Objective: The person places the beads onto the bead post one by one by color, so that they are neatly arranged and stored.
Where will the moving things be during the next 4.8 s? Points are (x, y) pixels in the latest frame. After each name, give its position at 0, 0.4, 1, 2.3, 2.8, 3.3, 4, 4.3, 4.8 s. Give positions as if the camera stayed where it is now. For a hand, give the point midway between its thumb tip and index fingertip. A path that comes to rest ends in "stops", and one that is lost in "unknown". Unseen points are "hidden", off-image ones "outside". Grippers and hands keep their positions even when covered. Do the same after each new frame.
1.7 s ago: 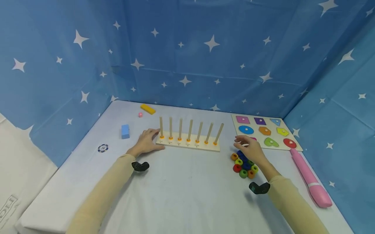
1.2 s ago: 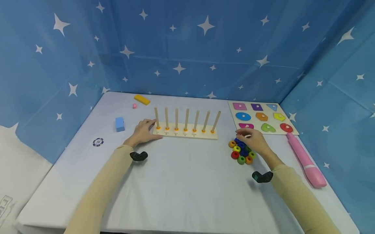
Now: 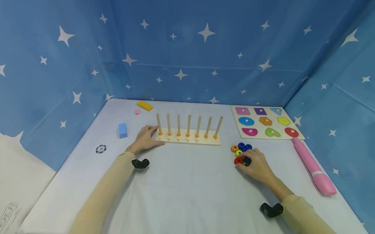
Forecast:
red bead: (238, 161) (238, 161) (231, 130) (158, 112) (159, 131) stops
right hand: (240, 162) (240, 162) (233, 130) (158, 113) (158, 113) (171, 108) (228, 111) (234, 124) (238, 143)

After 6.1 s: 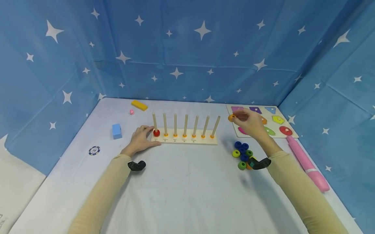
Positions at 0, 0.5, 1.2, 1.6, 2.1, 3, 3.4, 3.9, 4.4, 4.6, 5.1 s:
orange bead: (232, 118) (208, 106) (168, 112) (164, 112) (166, 133) stops
orange bead: (249, 166) (249, 166) (249, 166) (249, 166) (249, 166) (249, 166) (249, 166) (250, 164) (250, 159) (248, 149) (223, 116)
right hand: (236, 117) (212, 104) (171, 110) (166, 110) (175, 109) (244, 139) (256, 158) (254, 163) (255, 158) (252, 147) (227, 114)

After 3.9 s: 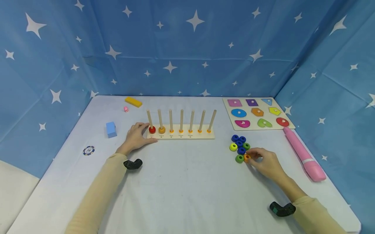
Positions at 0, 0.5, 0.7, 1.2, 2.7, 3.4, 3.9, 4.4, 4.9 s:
orange bead: (247, 158) (247, 153) (245, 143) (219, 110) (161, 127) stops
right hand: (251, 157) (252, 152) (249, 141) (223, 109) (160, 106) (183, 98) (223, 102) (235, 125) (234, 144)

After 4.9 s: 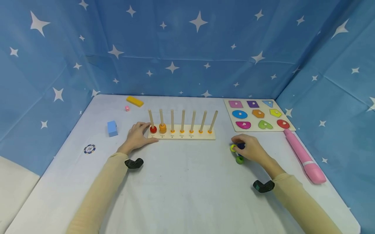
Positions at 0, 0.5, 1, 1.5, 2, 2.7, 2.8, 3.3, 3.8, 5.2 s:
yellow bead: (233, 148) (233, 147) (230, 118) (200, 104) (174, 107) (173, 130) stops
right hand: (235, 145) (235, 145) (233, 115) (202, 101) (174, 105) (176, 105) (179, 105) (217, 99) (245, 123) (256, 153)

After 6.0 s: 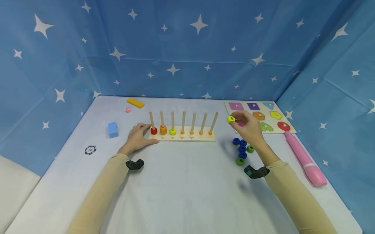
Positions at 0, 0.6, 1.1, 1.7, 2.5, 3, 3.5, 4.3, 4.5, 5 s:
yellow bead: (231, 120) (200, 107) (176, 108) (173, 127) stops
green bead: (250, 149) (250, 149) (250, 149) (250, 149) (250, 149) (250, 149) (250, 149) (251, 148) (251, 147) (232, 117)
right hand: (235, 119) (203, 107) (178, 107) (174, 107) (203, 100) (235, 114) (252, 133) (252, 144) (253, 142) (234, 114)

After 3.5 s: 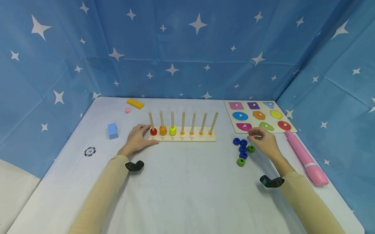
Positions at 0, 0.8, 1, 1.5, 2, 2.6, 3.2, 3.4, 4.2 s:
green bead: (251, 149) (251, 148) (251, 147) (232, 117) (202, 107) (184, 110) (182, 132) stops
right hand: (252, 133) (253, 144) (254, 142) (234, 114) (203, 103) (183, 107) (199, 105) (209, 104) (239, 134)

